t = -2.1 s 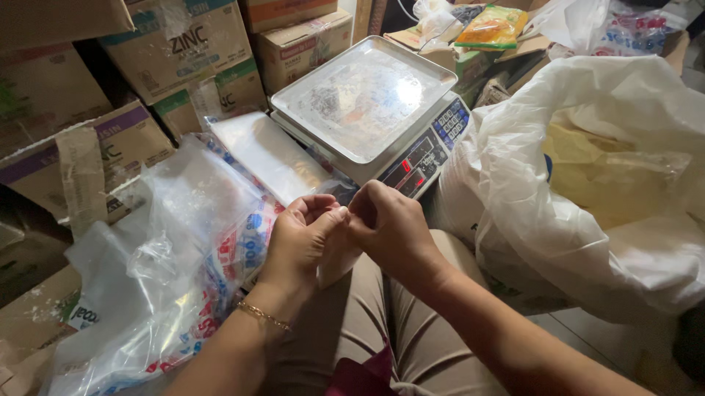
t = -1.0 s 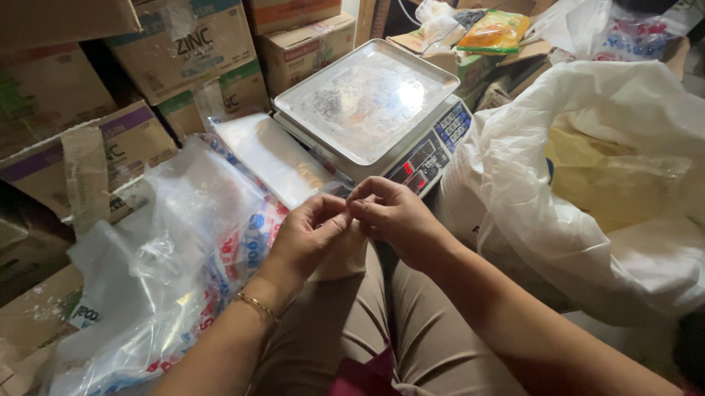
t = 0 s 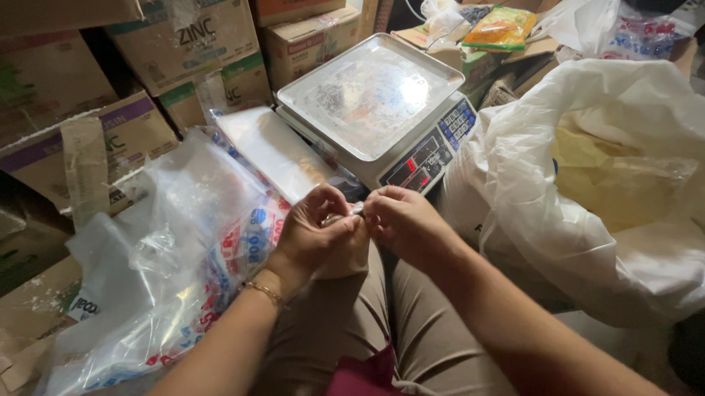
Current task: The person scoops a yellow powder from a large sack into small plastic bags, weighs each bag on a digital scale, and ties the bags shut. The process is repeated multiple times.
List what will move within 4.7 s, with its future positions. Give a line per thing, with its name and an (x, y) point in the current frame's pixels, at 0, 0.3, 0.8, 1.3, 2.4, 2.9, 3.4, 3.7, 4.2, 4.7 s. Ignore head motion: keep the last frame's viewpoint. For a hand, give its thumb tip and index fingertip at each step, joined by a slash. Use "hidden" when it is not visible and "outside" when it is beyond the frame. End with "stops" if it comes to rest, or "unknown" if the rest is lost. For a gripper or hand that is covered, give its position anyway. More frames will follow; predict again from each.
small plastic bag of yellow powder: (345, 249) (346, 250) (352, 244) (358, 241) (502, 248) (694, 295) outside outside hidden hidden
left hand: (352, 222)/(346, 208) (353, 221)/(352, 210) (362, 221)/(358, 209) (380, 269)/(349, 202) (359, 269)/(314, 233) (473, 269)/(463, 230) (586, 358)/(609, 346) (566, 354)/(583, 352) (545, 340)/(561, 328) (463, 292)/(482, 284)
right hand: (371, 205)/(370, 204) (360, 203)/(358, 218) (373, 204)/(371, 213) (369, 204)/(369, 209) (544, 241)/(488, 231) outside/(647, 260) outside/(674, 391) outside (675, 359)/(663, 347) (589, 287)/(573, 298)

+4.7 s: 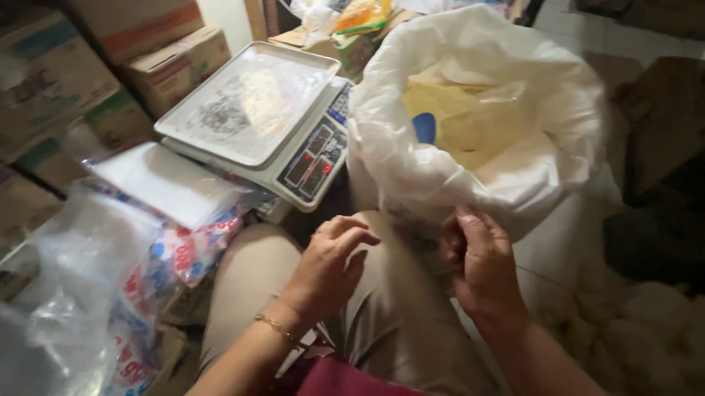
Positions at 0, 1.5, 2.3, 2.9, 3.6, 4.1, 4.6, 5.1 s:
small clear plastic bag: hidden hidden hidden (144, 207) (282, 188) (315, 194) (326, 193) (322, 202)
left hand: (361, 255)/(373, 242) (205, 205)/(197, 204) (206, 210)/(202, 200) (203, 198)/(193, 199) (289, 175)/(294, 185) (294, 175)/(287, 192) (311, 199)/(318, 182) (307, 205)/(319, 198)
right hand: (463, 214)/(453, 228) (335, 212)/(329, 227) (314, 214)/(311, 231) (311, 214)/(309, 229) (295, 201)/(302, 176) (348, 168)/(340, 155) (333, 178)/(334, 179) (461, 107)/(455, 104)

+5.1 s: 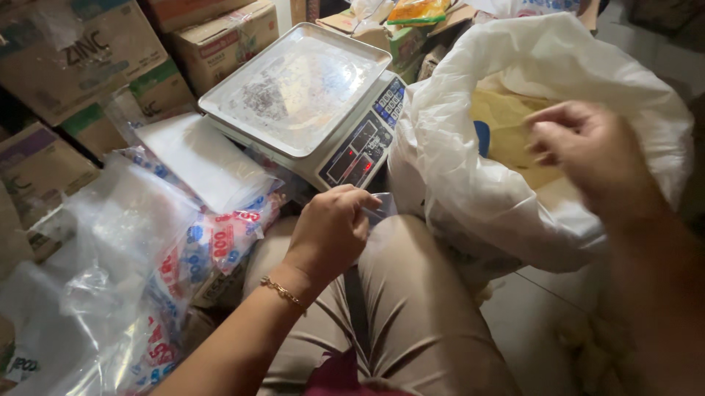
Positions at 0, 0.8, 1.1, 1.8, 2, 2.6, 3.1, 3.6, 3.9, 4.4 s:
small clear plastic bag: (378, 209) (378, 197) (379, 191) (386, 176) (388, 177) (366, 183) (316, 194) (312, 184) (311, 173) (317, 180)
clear plastic scoop container: (548, 137) (535, 127) (509, 113) (515, 114) (538, 109) (505, 96) (381, 164) (373, 147) (366, 117) (369, 103)
left hand: (362, 210)/(375, 204) (366, 207)/(376, 187) (365, 200)/(375, 181) (366, 166)/(382, 150) (371, 170)/(380, 150) (357, 171)/(358, 149) (302, 162)/(302, 140) (312, 167)/(313, 135) (316, 140)/(304, 110) (315, 139)/(316, 111)
right hand: (543, 126)/(533, 121) (529, 148)/(569, 111) (501, 135)/(528, 103) (517, 133)/(511, 130) (547, 142)/(536, 129) (524, 154)/(483, 135) (415, 192)/(419, 147) (403, 161)/(416, 113) (398, 129)/(407, 74) (391, 107)/(400, 55)

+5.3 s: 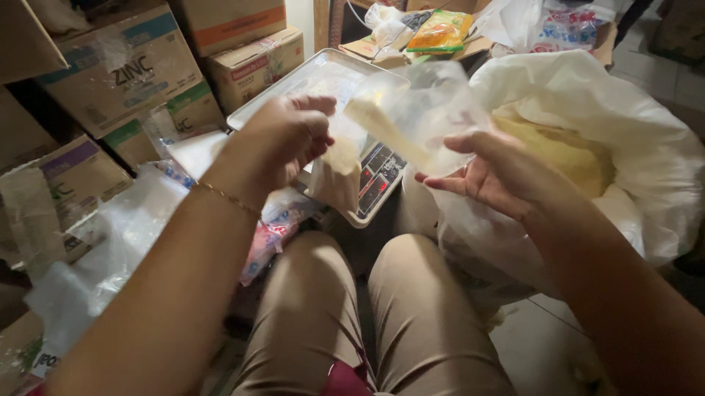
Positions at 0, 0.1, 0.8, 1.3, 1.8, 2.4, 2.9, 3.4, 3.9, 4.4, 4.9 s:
small clear plastic bag: (335, 174) (335, 156) (307, 119) (327, 137) (332, 138) (334, 131) (334, 131) (334, 131) (334, 131) (341, 125) (338, 127)
clear plastic scoop container: (419, 119) (434, 101) (576, 104) (576, 143) (552, 164) (527, 154) stops
blue plastic spoon: hidden hidden hidden hidden hidden hidden hidden (497, 148) (563, 93) (422, 86) (401, 104)
left hand: (326, 127)/(335, 107) (318, 103)/(327, 87) (315, 63)/(332, 65) (349, 108)/(364, 107) (364, 107)/(368, 107) (321, 190)/(317, 152) (325, 249)/(326, 210) (331, 251)/(327, 210) (328, 241)/(334, 203) (332, 145)/(324, 113) (314, 143)/(310, 122)
right hand: (455, 139)/(450, 114) (470, 126)/(460, 109) (595, 142)/(576, 120) (591, 182)/(585, 149) (544, 184)/(586, 164) (504, 189)/(495, 180) (491, 194)/(489, 198) (513, 162)/(519, 159) (583, 126)/(573, 123) (448, 86)/(446, 84) (439, 78)/(433, 85)

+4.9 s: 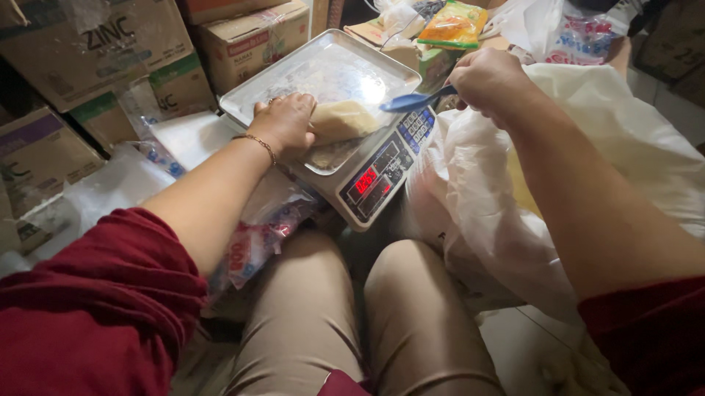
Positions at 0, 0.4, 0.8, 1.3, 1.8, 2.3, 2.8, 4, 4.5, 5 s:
small clear plastic bag: (339, 121) (321, 120) (311, 123) stops
blue plastic spoon: (412, 102) (379, 119) (368, 132) (381, 123) (432, 74) (555, 135) (570, 75) (374, 129) (410, 115) (566, 80)
left hand: (311, 137)/(309, 113) (287, 126)/(291, 108) (315, 178)/(308, 130) (333, 263)/(337, 216) (336, 266)/(339, 220) (333, 266)/(338, 223) stops
right hand: (457, 79)/(449, 85) (407, 110)/(407, 111) (395, 156)/(386, 152) (408, 158)/(399, 154) (454, 118)/(449, 115) (586, 175)/(580, 167) (598, 137)/(591, 128) (401, 155)/(391, 148) (423, 149)/(418, 138) (591, 135)/(586, 127)

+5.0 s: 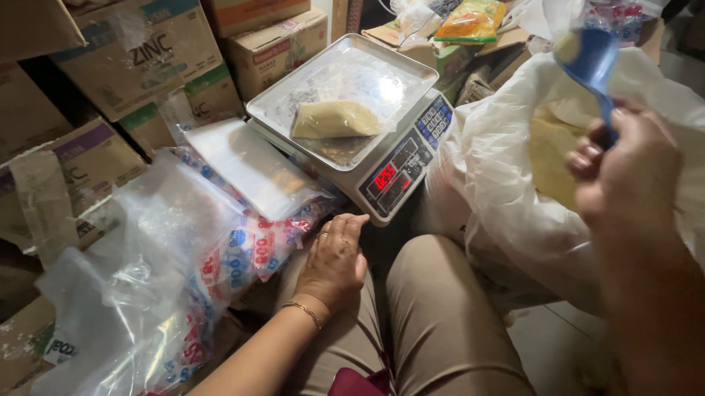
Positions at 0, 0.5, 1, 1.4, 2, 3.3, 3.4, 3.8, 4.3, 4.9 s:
small clear plastic bag: (335, 119) (335, 119) (335, 119) (335, 119) (324, 121) (355, 228) (345, 237) (325, 281) (310, 267) (319, 280)
blue plastic spoon: (589, 62) (542, 151) (541, 150) (548, 167) (561, 199) hidden hidden hidden hidden hidden
left hand: (361, 255)/(364, 215) (361, 256)/(365, 218) (363, 254)/(369, 216) (384, 189)/(399, 165) (384, 123)/(386, 127) (340, 167)/(332, 171) (322, 185)/(317, 184) (288, 257)/(285, 240) (294, 235)/(265, 229) (311, 252)/(308, 244)
right hand: (617, 115)/(612, 108) (566, 183)/(556, 174) (560, 180)/(564, 168) (550, 172)/(542, 138) (440, 229)/(430, 220) (409, 199)/(404, 181) (390, 207)/(397, 192) (330, 249)/(341, 232) (337, 242)/(351, 227) (356, 233)/(364, 216)

